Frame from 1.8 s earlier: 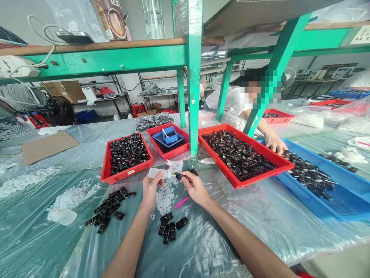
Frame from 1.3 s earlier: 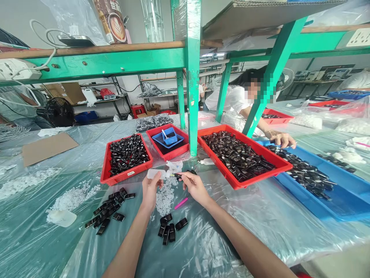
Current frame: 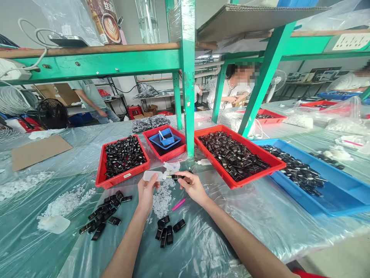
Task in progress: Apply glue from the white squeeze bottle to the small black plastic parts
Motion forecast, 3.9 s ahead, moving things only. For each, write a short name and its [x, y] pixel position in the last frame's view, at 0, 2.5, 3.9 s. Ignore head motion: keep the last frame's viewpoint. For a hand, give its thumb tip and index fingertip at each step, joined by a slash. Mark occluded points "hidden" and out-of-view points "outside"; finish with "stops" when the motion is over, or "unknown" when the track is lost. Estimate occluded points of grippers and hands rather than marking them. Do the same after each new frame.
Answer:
right hand: [177, 178]/[173, 175] [181, 171]/[179, 172] [181, 173]/[181, 174]

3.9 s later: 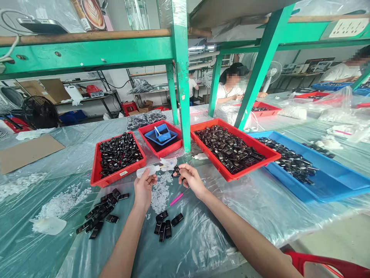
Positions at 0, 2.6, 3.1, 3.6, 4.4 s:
small black plastic part: [177, 219] [175, 188] [175, 170] stops
right hand: [178, 168]/[178, 169] [168, 188]/[168, 186] [176, 174]/[173, 169] [176, 171]/[174, 170] [175, 172]/[173, 173]

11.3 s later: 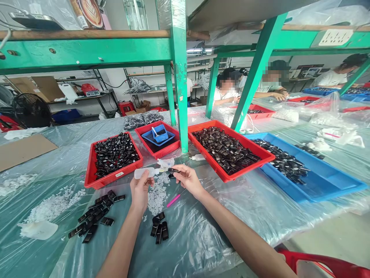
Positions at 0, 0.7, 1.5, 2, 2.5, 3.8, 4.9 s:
small black plastic part: [173, 170] [174, 170] [178, 181] [173, 186] stops
small black plastic part: [165, 230] [165, 230] [165, 230] [165, 230] [166, 229] [183, 175] [173, 187]
right hand: [172, 174]/[171, 168] [177, 165]/[176, 171] [174, 182]/[171, 183] [164, 216]/[162, 213] [168, 236]/[164, 227] [179, 166]/[180, 166] [170, 187]/[170, 192]

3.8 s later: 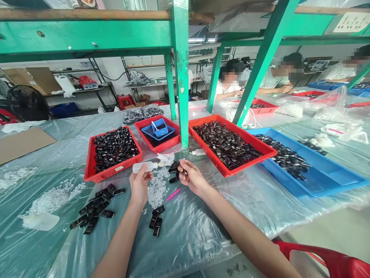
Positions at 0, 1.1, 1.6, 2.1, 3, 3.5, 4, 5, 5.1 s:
small black plastic part: [183, 170] [173, 182] [172, 187] [172, 169] [172, 167] [170, 168] [166, 174] [164, 180] [164, 180]
right hand: [179, 161]/[180, 161] [170, 181]/[170, 187] [166, 189]/[168, 193] [172, 169]/[173, 169] [171, 168]/[172, 167] [170, 169]/[170, 167] [165, 176]/[165, 174] [163, 183]/[165, 180] [163, 183]/[165, 180]

